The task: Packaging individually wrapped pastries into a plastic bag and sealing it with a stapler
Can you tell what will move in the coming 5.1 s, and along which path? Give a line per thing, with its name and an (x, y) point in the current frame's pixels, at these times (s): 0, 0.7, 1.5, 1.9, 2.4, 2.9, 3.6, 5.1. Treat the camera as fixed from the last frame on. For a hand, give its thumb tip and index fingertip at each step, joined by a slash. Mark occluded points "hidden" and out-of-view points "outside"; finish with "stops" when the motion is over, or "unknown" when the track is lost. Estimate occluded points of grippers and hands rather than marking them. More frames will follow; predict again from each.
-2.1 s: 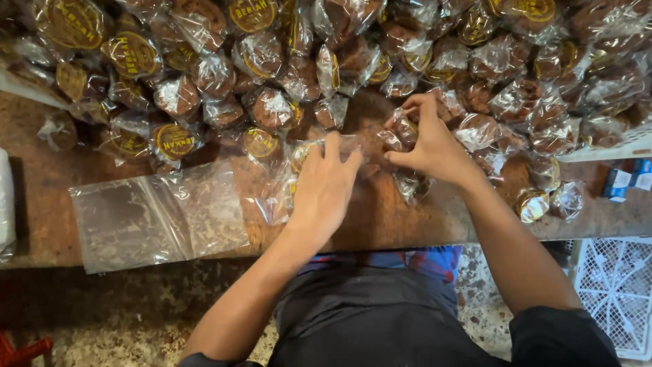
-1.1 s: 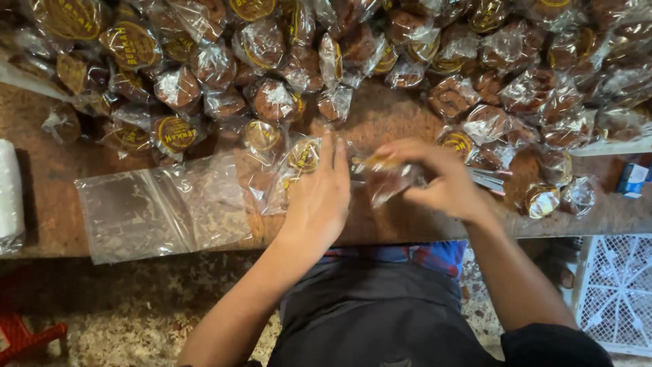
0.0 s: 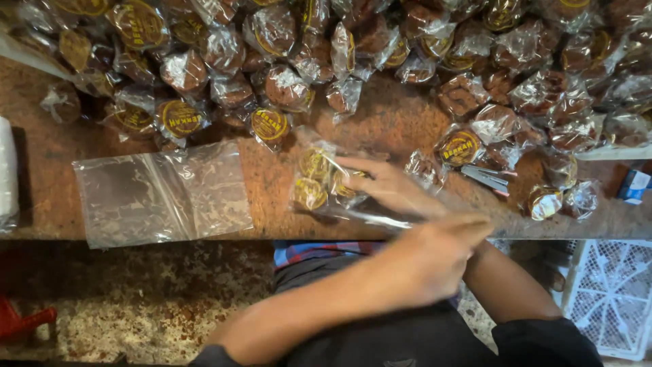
wrapped pastry with yellow label: (347, 182) hidden hidden (322, 166) stops
wrapped pastry with yellow label: (459, 149) (459, 149) (459, 156) (447, 141) (465, 128) (471, 125) (468, 167) (360, 195)
left hand: (446, 260)/(474, 228) (360, 178)/(340, 129) (338, 121)/(328, 112) outside (412, 1)/outside (440, 100)/(458, 83) (375, 207)/(394, 170) (341, 162)/(335, 152)
right hand: (345, 178)/(336, 158) (350, 181)/(345, 158) (452, 180)/(469, 144) (431, 178)/(422, 151) (458, 140)/(479, 115) (465, 124)/(489, 85) (437, 189)/(476, 154) (364, 179)/(369, 175)

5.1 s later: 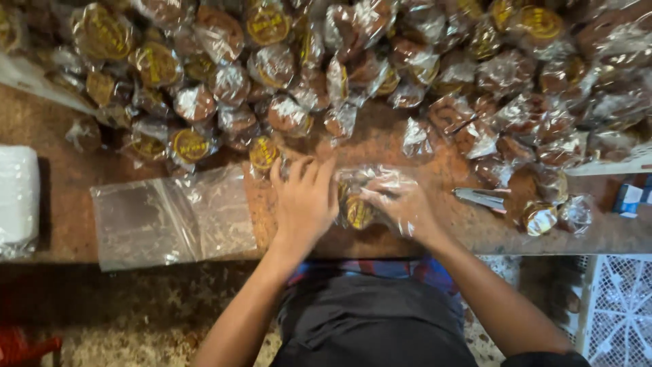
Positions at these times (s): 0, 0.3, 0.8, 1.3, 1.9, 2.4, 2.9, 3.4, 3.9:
wrapped pastry with yellow label: hidden hidden hidden (407, 112) (409, 170) (407, 129) hidden hidden hidden
wrapped pastry with yellow label: hidden hidden hidden hidden (460, 93) (477, 137) (470, 174) (440, 184) (426, 190)
left hand: (339, 182)/(333, 172) (386, 229)/(382, 182) (371, 207)/(358, 187) (413, 136)/(382, 81) (414, 171)/(399, 153) (401, 136)/(402, 117) (440, 158)/(433, 124) (432, 187)/(435, 152) (415, 163)/(420, 128)
right hand: (362, 197)/(367, 193) (437, 179)/(419, 160) (485, 35)/outside (434, 109)/(433, 90) (460, 94)/(458, 72) (473, 143)/(482, 122) (453, 174)/(496, 148) (426, 208)/(455, 162) (421, 196)/(425, 168)

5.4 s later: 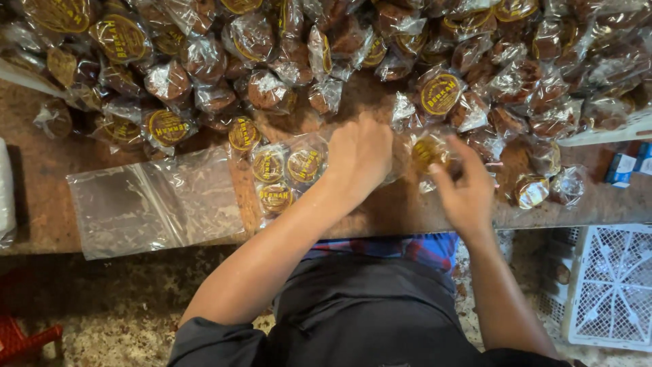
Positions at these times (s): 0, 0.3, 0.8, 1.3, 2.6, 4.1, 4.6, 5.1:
clear plastic bag: (321, 171) (321, 169) (322, 167) (326, 160) (336, 170) (343, 167) (368, 146) (371, 146)
wrapped pastry with yellow label: (343, 175) (343, 175) (343, 175) (335, 165) (356, 183) (351, 162) (398, 129) (397, 136)
wrapped pastry with yellow label: (430, 153) (394, 131) (369, 131) (347, 132) (348, 145) hidden (381, 123) (376, 124)
left hand: (387, 150)/(373, 145) (364, 160)/(368, 134) (371, 155)/(391, 137) (370, 99)/(364, 116) (372, 214)/(370, 151) (396, 135)/(394, 140) (388, 184)/(398, 140) (392, 183)/(393, 133)
right hand: (435, 164)/(449, 139) (395, 147)/(416, 126) (393, 156)/(384, 138) (370, 141)/(382, 117) (386, 185)/(381, 181) (350, 169)/(363, 163) (414, 130)/(408, 127) (399, 177)/(413, 170)

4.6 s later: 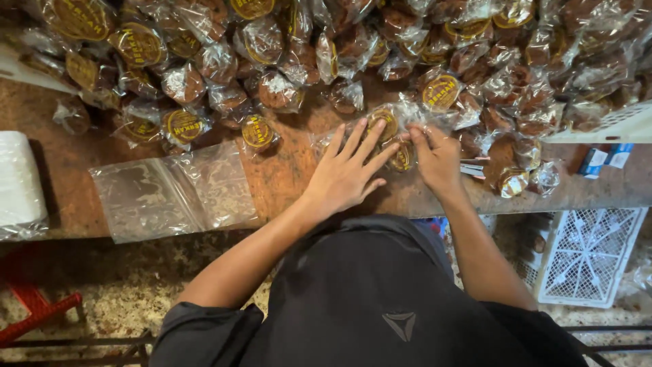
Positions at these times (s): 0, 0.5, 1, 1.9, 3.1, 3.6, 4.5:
wrapped pastry with yellow label: (398, 156) (393, 158) (385, 165) (373, 167) stops
left hand: (386, 181)/(396, 143) (389, 179)/(392, 135) (390, 185)/(390, 135) (375, 186)/(390, 136) (379, 186)/(382, 127) stops
right hand: (411, 130)/(406, 126) (396, 174)/(409, 167) (394, 195)/(419, 191) (377, 185)/(387, 152) (398, 152)/(399, 141) (398, 146)/(400, 136) (393, 141)/(393, 128)

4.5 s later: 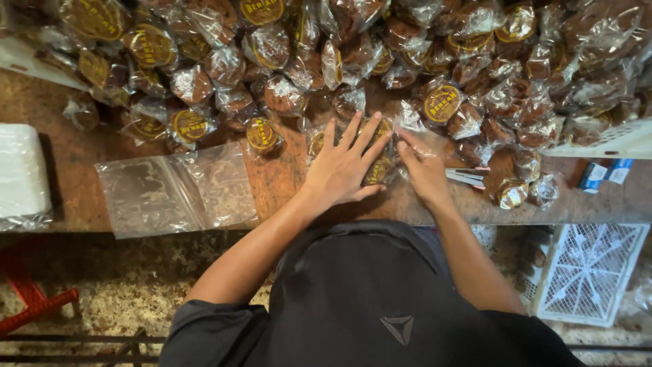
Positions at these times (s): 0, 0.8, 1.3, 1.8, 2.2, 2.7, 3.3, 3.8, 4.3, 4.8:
clear plastic bag: (363, 153) (371, 153) (392, 151) (391, 151) (391, 144) (398, 146) (403, 162) (393, 153) (401, 141) (386, 153)
wrapped pastry with yellow label: (378, 131) (362, 144) hidden hidden hidden hidden hidden hidden hidden hidden
left hand: (379, 191)/(390, 132) (372, 177)/(386, 116) (376, 143)/(381, 136) (381, 137)/(389, 136) (382, 122)/(392, 120) (386, 128)/(398, 145) (396, 165)/(391, 165) (385, 149)/(381, 112) (400, 146)/(402, 124) (377, 143)/(373, 153)
right hand: (396, 148)/(396, 135) (387, 172)/(380, 153) (408, 171)/(428, 148) (420, 166)/(419, 149) (419, 156)/(428, 135) (378, 165)/(395, 148) (390, 196)/(402, 141) (401, 159)/(409, 148) (409, 142)/(418, 149) (388, 163)/(400, 153)

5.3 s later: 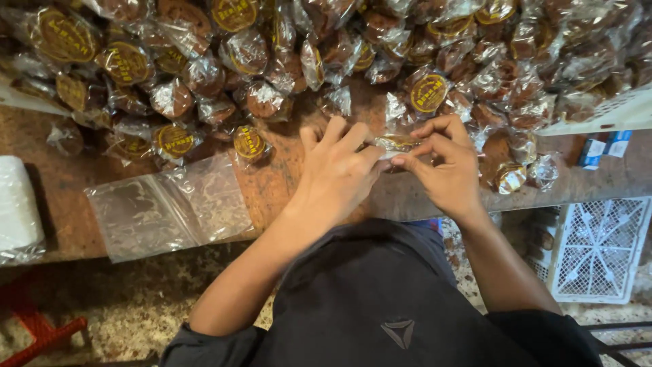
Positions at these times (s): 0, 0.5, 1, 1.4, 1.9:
clear plastic bag: (392, 151) (380, 143) (373, 148) (376, 151) (362, 160)
small metal stapler: (456, 171) (446, 174) (399, 161) (408, 161) (408, 163)
left hand: (385, 164)/(375, 157) (370, 138)/(360, 138) (372, 145)/(363, 150) (375, 163)/(373, 140) (383, 184)/(361, 125)
right hand: (398, 152)/(411, 151) (451, 191)/(457, 172) (374, 172)/(387, 152) (390, 168)/(399, 155) (387, 171)/(399, 154)

